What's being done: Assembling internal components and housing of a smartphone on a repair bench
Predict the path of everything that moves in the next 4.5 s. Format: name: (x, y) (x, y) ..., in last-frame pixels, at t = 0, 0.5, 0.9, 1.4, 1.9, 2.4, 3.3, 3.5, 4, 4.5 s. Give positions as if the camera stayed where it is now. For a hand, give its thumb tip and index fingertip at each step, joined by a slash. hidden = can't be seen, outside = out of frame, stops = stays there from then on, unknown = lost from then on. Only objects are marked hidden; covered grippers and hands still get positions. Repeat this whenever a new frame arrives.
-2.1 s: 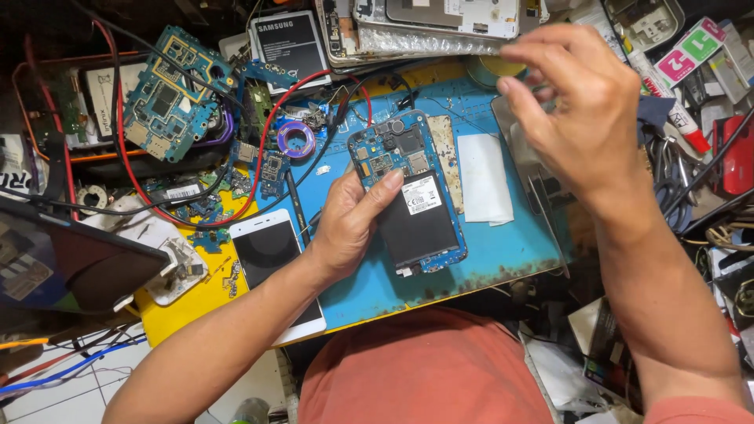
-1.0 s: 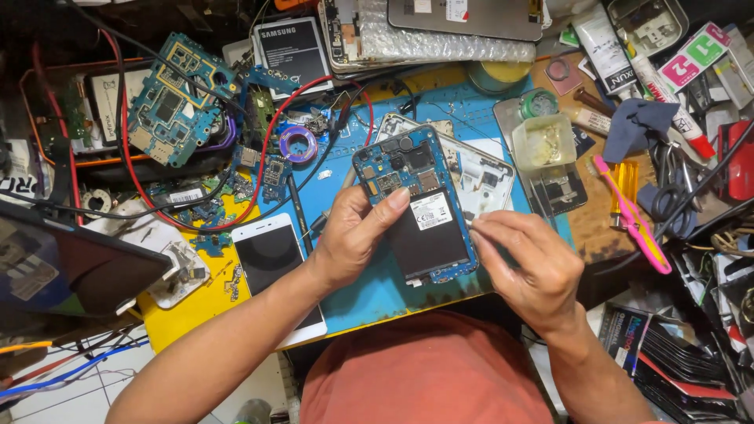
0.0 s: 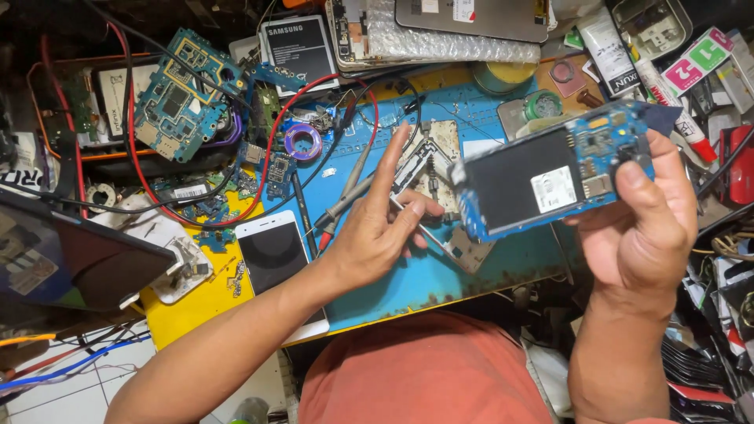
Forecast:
phone body with blue circuit board: (551, 174) (528, 191) (525, 195) (509, 188) (501, 190) (497, 197) (481, 235) (478, 235) (462, 221) (461, 224)
white phone housing frame: (436, 205) (447, 241) (438, 253) (433, 247) (427, 228) (430, 238) (477, 226) (475, 226) (460, 214) (463, 215)
left hand: (422, 202)/(402, 128) (417, 205)/(425, 163) (418, 201)/(440, 175) (422, 200)/(436, 181) (413, 187)/(436, 162) (408, 208)/(431, 148) (508, 253)/(493, 139) (508, 265)/(496, 143) (487, 231)/(474, 132) (470, 233)/(493, 179)
right hand: (627, 170)/(628, 134) (555, 265)/(552, 228) (587, 218)/(557, 188) (568, 217)/(527, 195) (554, 217)/(509, 198) (550, 227)/(489, 201) (460, 306)/(478, 251) (454, 305)/(473, 252) (435, 298)/(459, 240) (441, 273)/(457, 246)

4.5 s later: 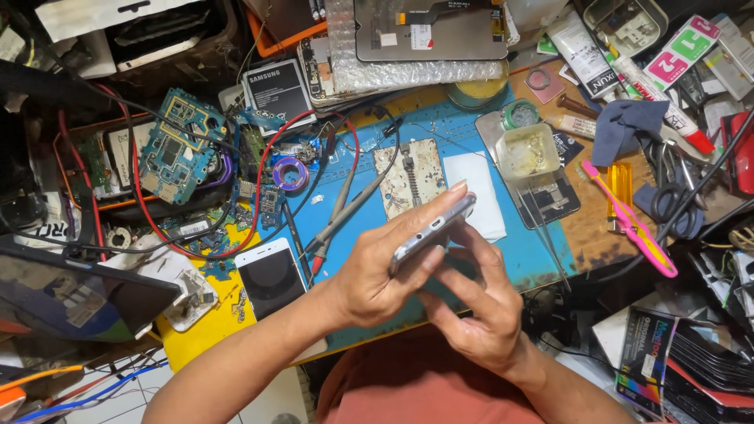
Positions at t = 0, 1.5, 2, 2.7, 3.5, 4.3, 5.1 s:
phone body with blue circuit board: (434, 241) (463, 221) (449, 196) (443, 283) (447, 300) (426, 262) (425, 262)
white phone housing frame: (432, 233) (463, 218) (450, 192) (443, 279) (447, 296) (425, 259) (425, 260)
left hand: (436, 251)/(455, 198) (388, 217)/(427, 240) (396, 229)/(412, 220) (425, 288)/(432, 268) (425, 314)/(424, 285) (416, 265)/(413, 252) (415, 260)/(407, 253)
right hand: (426, 289)/(434, 262) (488, 297)/(482, 297) (499, 224)/(550, 165) (446, 289)/(460, 262) (456, 308)/(465, 283) (428, 267)/(432, 259) (424, 270)/(431, 258)

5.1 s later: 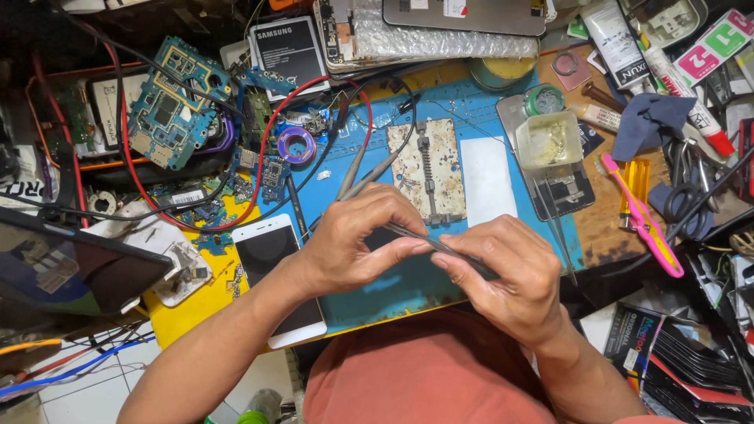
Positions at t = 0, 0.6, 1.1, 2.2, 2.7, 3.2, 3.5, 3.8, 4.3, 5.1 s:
phone body with blue circuit board: (438, 249) (439, 241) (441, 228) (446, 250) (455, 250) (457, 255) (460, 257) (467, 253) (392, 214) (410, 234)
white phone housing frame: (438, 246) (439, 239) (439, 226) (446, 248) (455, 248) (457, 253) (460, 255) (467, 252) (391, 211) (409, 231)
left hand: (430, 246)/(421, 238) (417, 219)/(415, 212) (393, 181)/(404, 192) (430, 254)/(440, 246) (421, 251)/(427, 232) (414, 260)/(413, 241) (398, 250)/(400, 245) (400, 241)/(408, 231) (400, 179)/(416, 191) (412, 213)/(406, 233)
right hand: (436, 257)/(444, 245) (473, 254)/(472, 247) (455, 270)/(478, 211) (460, 256)/(460, 248) (498, 264)/(499, 250) (486, 273)/(500, 235) (499, 269)/(504, 254) (506, 264)/(508, 259) (414, 295)/(419, 267) (439, 163)/(429, 154)

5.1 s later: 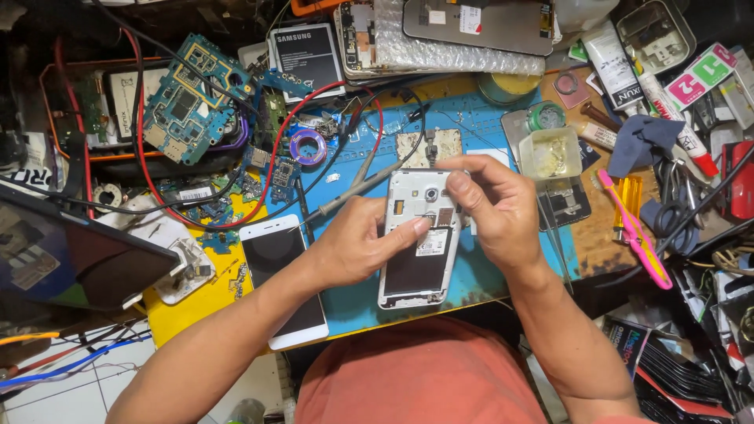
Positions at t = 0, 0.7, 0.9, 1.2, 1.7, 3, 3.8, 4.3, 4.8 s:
phone body with blue circuit board: (421, 240) (412, 254) (412, 256) (412, 259) (417, 248) (413, 239) (412, 236) (410, 228) (414, 243)
white phone housing frame: (421, 238) (412, 251) (412, 253) (412, 256) (417, 246) (413, 236) (412, 233) (410, 225) (414, 240)
left hand: (425, 220)/(417, 239) (423, 228)/(401, 246) (423, 232)/(401, 247) (422, 237)/(401, 249) (424, 222)/(408, 236) (424, 216)/(434, 223) (417, 211)/(426, 219) (414, 200)/(427, 206) (430, 227)/(449, 170)
right hand: (453, 173)/(441, 164) (417, 217)/(420, 205) (414, 222)/(421, 205) (415, 225)/(427, 213) (425, 215)/(433, 211) (435, 214)/(436, 212) (432, 214)/(426, 228) (448, 199)/(440, 195) (450, 199)/(448, 198)

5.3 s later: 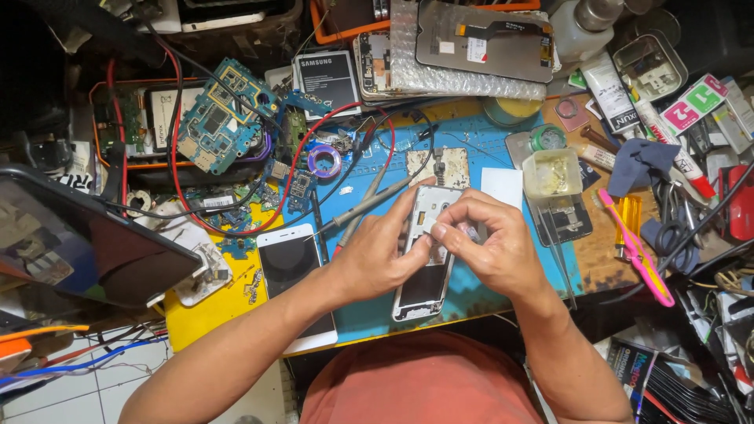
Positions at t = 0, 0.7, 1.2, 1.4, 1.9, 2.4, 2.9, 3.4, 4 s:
phone body with blue circuit board: (426, 254) (429, 254) (426, 254) (426, 253) (427, 254) (428, 255) (431, 255) (432, 266) (426, 274)
white phone housing frame: (426, 252) (429, 251) (426, 252) (426, 251) (427, 251) (428, 252) (432, 253) (433, 264) (427, 272)
left hand: (427, 244)/(434, 181) (425, 238)/(432, 193) (427, 237)/(432, 210) (425, 238)/(432, 212) (424, 238)/(432, 210) (427, 239)/(433, 209) (427, 237)/(432, 225) (425, 242)/(444, 222) (428, 244)/(445, 221)
right hand: (436, 228)/(437, 231) (439, 221)/(443, 228) (436, 218)/(441, 224) (439, 218)/(441, 225) (438, 218)/(443, 223) (437, 222)/(441, 226) (431, 225)/(467, 187) (440, 229)/(454, 208) (440, 233)/(457, 223)

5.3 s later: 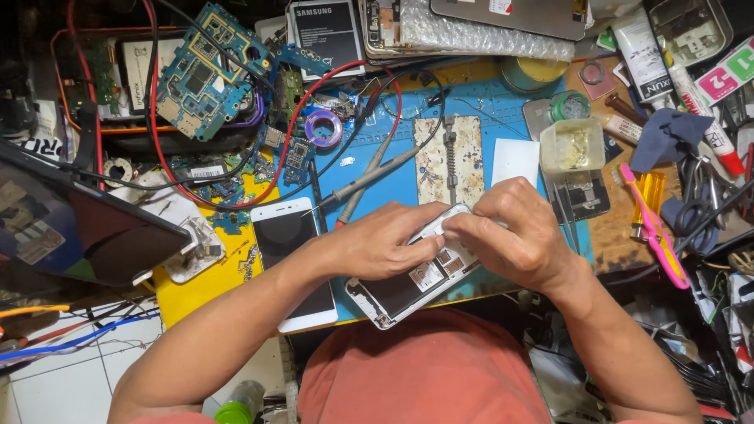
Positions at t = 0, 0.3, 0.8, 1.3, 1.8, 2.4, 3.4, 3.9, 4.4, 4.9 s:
phone body with blue circuit board: (418, 267) (418, 267) (418, 266) (419, 266) (419, 267) (436, 272) (433, 180) stops
white phone housing frame: (421, 265) (420, 264) (420, 264) (421, 264) (422, 264) (439, 271) (433, 182) stops
left hand: (443, 237)/(444, 237) (443, 240)/(444, 238) (440, 237)/(448, 235) (439, 236)/(453, 229) (439, 239)/(450, 240) (446, 244)/(467, 233) (438, 222)/(430, 236) (435, 222)/(428, 238) (435, 225)/(430, 240) (433, 226)/(435, 232)
right hand: (452, 227)/(453, 224) (450, 230)/(452, 224) (452, 228)/(453, 224) (452, 227)/(452, 223) (453, 228)/(459, 201) (472, 231)/(473, 214) (467, 209)/(469, 211) stops

